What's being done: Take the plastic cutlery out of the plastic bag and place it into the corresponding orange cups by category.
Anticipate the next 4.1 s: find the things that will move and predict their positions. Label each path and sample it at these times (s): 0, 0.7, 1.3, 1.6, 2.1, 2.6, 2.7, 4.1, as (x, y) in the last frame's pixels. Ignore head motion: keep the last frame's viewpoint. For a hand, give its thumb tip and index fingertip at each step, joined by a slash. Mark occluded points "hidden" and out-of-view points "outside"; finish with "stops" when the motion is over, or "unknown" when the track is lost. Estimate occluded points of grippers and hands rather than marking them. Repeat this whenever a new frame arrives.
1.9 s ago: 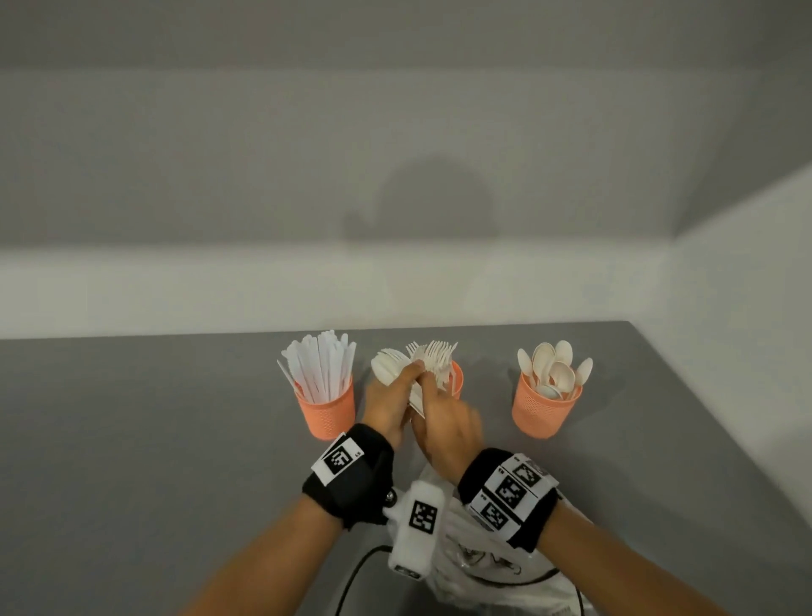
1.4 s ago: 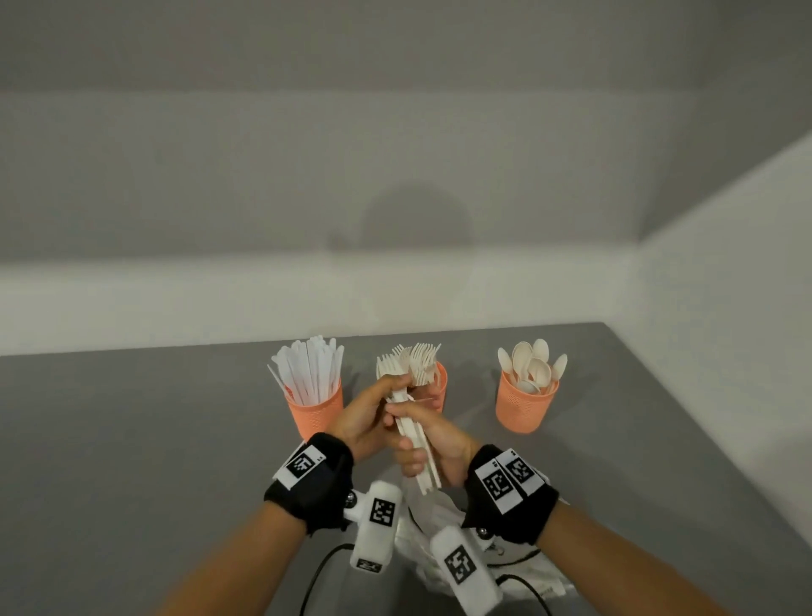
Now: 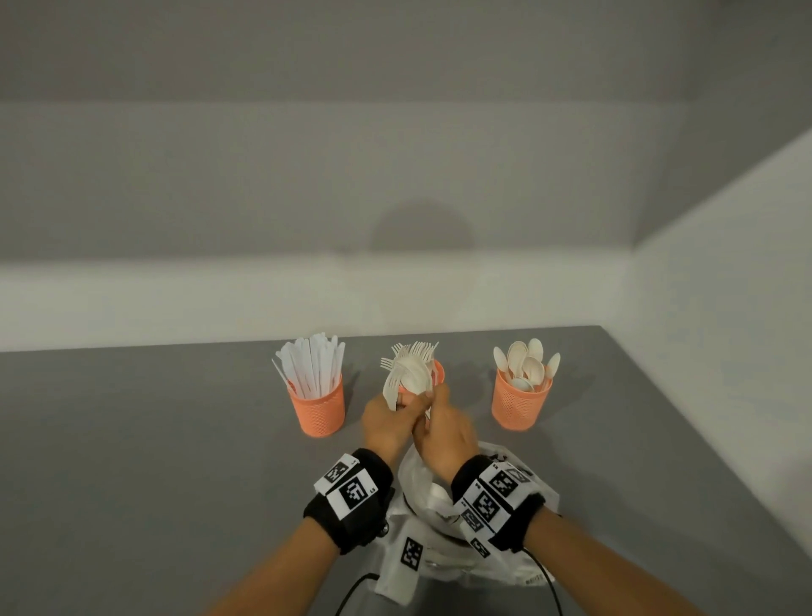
bunch of white spoons and forks: (412, 387) (417, 394) (437, 416) (469, 389) (556, 332) (543, 355) (542, 356) hidden
small bunch of white forks: hidden (380, 413) (394, 390) (433, 352) (389, 303) (406, 312) (401, 308) hidden
left hand: (428, 392)/(423, 408) (398, 385)/(406, 393) (435, 362)/(433, 381) (471, 346)/(464, 346) (391, 282)/(410, 301) (409, 295)/(424, 312) (403, 290)/(420, 307) (449, 354)/(428, 347)
right hand: (416, 412)/(429, 378) (396, 409)/(396, 396) (419, 389)/(407, 409) (454, 387)/(450, 381) (549, 326)/(544, 329) (531, 351)/(524, 347) (529, 348)/(537, 343) (504, 351)/(520, 336)

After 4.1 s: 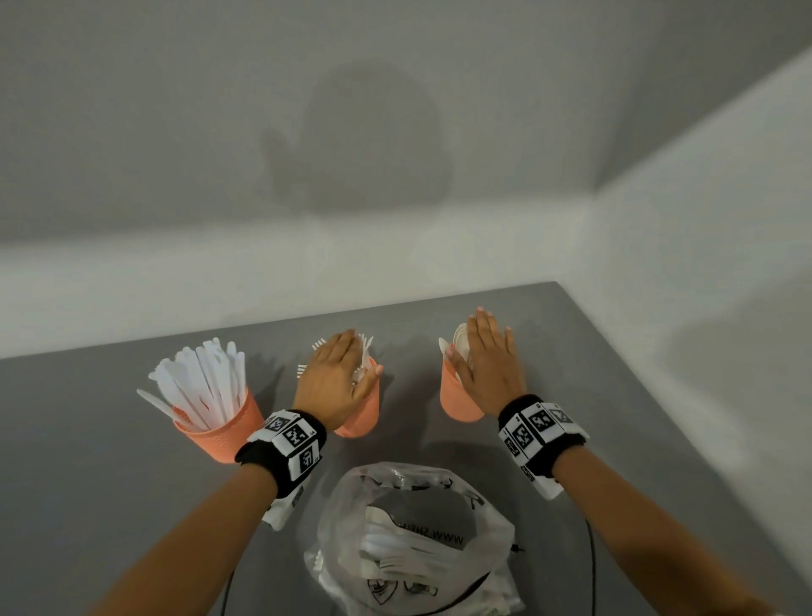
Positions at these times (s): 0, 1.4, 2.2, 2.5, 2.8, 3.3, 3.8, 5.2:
translucent printed plastic bag: (414, 544) (408, 548) (405, 537) (404, 540) (404, 542) (402, 559) (406, 576) (406, 576)
bunch of mixed white cutlery: hidden hidden (393, 529) (391, 525) (391, 512) (394, 486) (407, 379) (299, 469)
left hand: (379, 363)/(359, 340) (376, 532)/(377, 491) (368, 517)/(371, 482) (364, 514)/(368, 483) (363, 509)/(365, 479) (350, 479)/(359, 496) (305, 429)/(340, 436) (314, 416)/(310, 425)
right hand: (449, 348)/(470, 316) (402, 572)/(404, 549) (391, 546)/(401, 510) (387, 550)/(407, 524) (393, 550)/(399, 546) (394, 512)/(383, 522) (378, 352)/(386, 357) (274, 498)/(270, 503)

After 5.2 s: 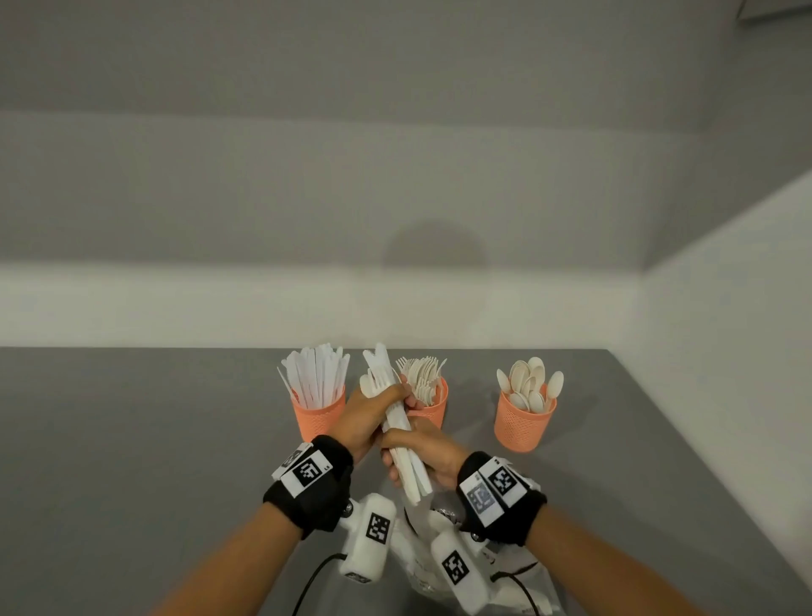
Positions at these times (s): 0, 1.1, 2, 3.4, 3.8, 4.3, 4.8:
bunch of mixed white cutlery: (397, 423) (415, 425) (417, 414) (429, 393) (429, 392) (440, 381) (420, 391)
few white plastic knives: hidden (398, 399) (382, 387) hidden hidden hidden hidden
small bunch of white forks: hidden hidden hidden hidden hidden (378, 368) (382, 404)
left hand: (412, 388)/(410, 391) (382, 350)/(395, 347) (386, 361)/(383, 375) (348, 366)/(316, 354) (369, 333)/(351, 318) (369, 343)/(390, 346) (406, 380)/(408, 390)
right hand: (376, 442)/(374, 444) (408, 393)/(394, 417) (404, 389)/(392, 406) (423, 373)/(414, 388) (424, 367)/(411, 382) (428, 381)/(427, 379) (417, 396)/(421, 375)

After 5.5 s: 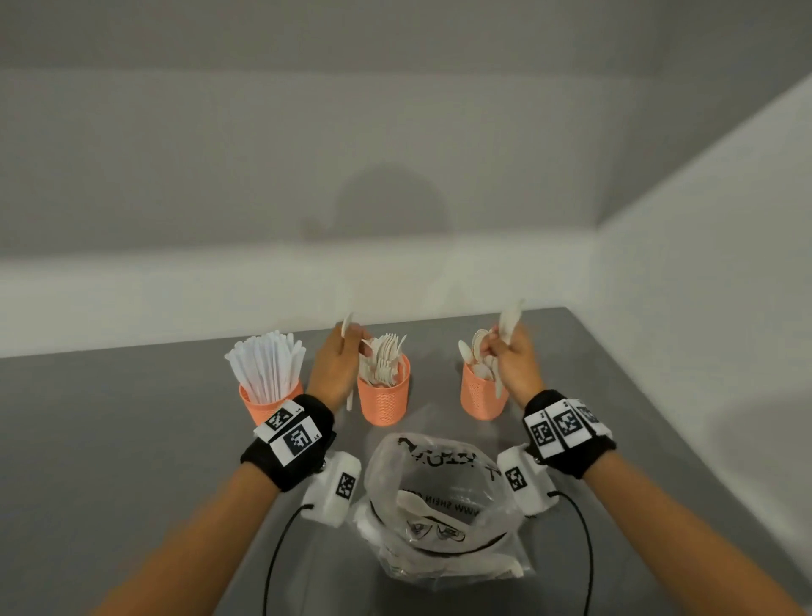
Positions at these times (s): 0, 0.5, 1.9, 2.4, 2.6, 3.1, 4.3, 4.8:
bunch of mixed white cutlery: (506, 340) (535, 323) hidden hidden hidden hidden hidden hidden
small bunch of white forks: (348, 353) (364, 306) hidden hidden hidden hidden hidden hidden
bunch of mixed white cutlery: (431, 514) (431, 514) (431, 514) (431, 514) hidden hidden (414, 488) (419, 474)
left hand: (353, 322)/(371, 337) (368, 290)/(372, 286) (407, 354)/(381, 329) (422, 377)/(422, 387) (423, 461)/(411, 465) (381, 481)/(399, 463) (367, 473)/(377, 455) (367, 475)/(384, 462)
right hand: (497, 337)/(491, 335) (522, 321)/(523, 317) (477, 340)/(487, 328) (408, 446)/(418, 454) (434, 516)/(449, 512) (424, 514)/(429, 510) (409, 511)/(418, 506) (411, 504)/(411, 483)

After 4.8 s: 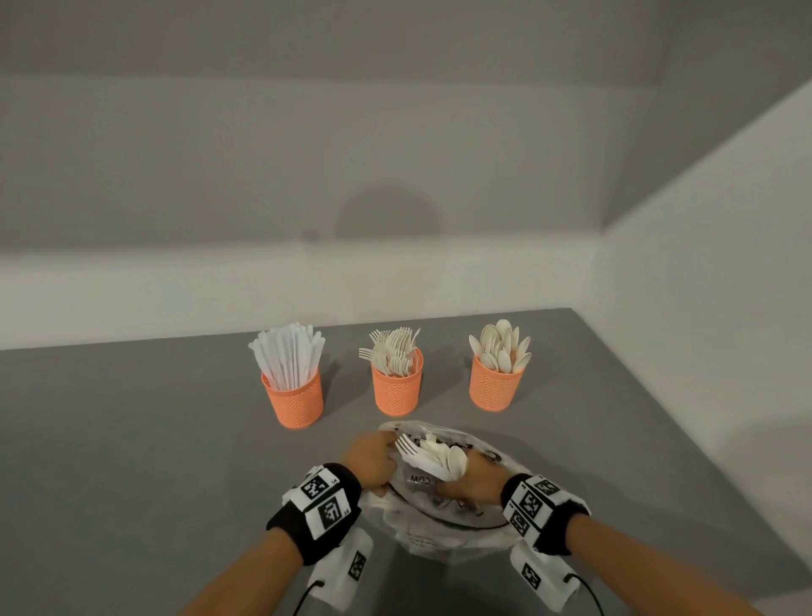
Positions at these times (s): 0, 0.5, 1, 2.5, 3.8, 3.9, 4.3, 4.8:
bunch of mixed white cutlery: (434, 458) (469, 365) (414, 367) (388, 389) (395, 382) (393, 384) (405, 386) (393, 371)
white plastic knife: hidden (470, 329) (406, 345) (365, 366) hidden hidden hidden hidden
small bunch of white forks: hidden hidden hidden hidden hidden hidden (346, 367) (353, 394)
left hand: (385, 458)/(400, 447) (380, 397)/(398, 403) (378, 375)/(428, 405) (358, 339)/(356, 338) (345, 340)/(346, 349) (369, 346)/(368, 369) (327, 340)/(342, 340) (385, 359)/(386, 362)
right hand: (427, 486)/(426, 467) (440, 347)/(452, 353) (389, 358)/(394, 368) (368, 368)/(364, 390) (378, 368)/(362, 371) (369, 370)/(359, 377) (389, 382)/(376, 381) (382, 387)/(388, 363)

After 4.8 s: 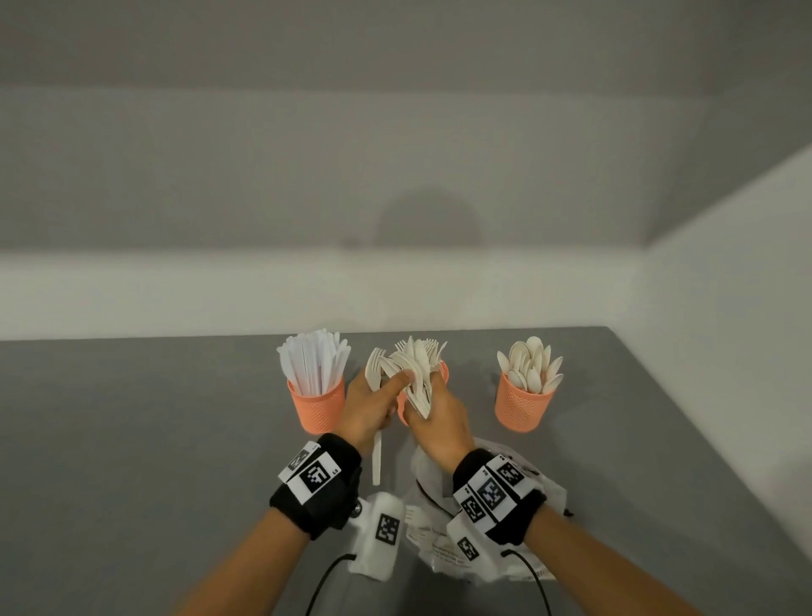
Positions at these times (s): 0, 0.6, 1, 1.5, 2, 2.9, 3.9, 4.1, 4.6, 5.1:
bunch of mixed white cutlery: (417, 385) (411, 385) (415, 389) (440, 398) (458, 382) (601, 321) (555, 346) hidden hidden hidden
small bunch of white forks: (376, 406) (368, 353) (367, 379) (339, 352) (406, 346) (387, 308) (416, 332) hidden hidden hidden
left hand: (410, 372)/(410, 376) (388, 337)/(382, 343) (394, 345)/(390, 361) (360, 312)/(360, 327) (418, 349)/(408, 341) (387, 272)/(398, 300) (423, 319)/(424, 330) (423, 328)/(427, 311) (460, 359)/(426, 336) (455, 346)/(449, 329)
right hand: (405, 400)/(412, 375) (395, 404)/(401, 403) (400, 400)/(404, 410) (432, 375)/(414, 392) (444, 373)/(436, 369) (581, 298)/(588, 317) (546, 332)/(541, 318) (541, 326)/(536, 321) (508, 354)/(527, 337) (490, 369)/(483, 366)

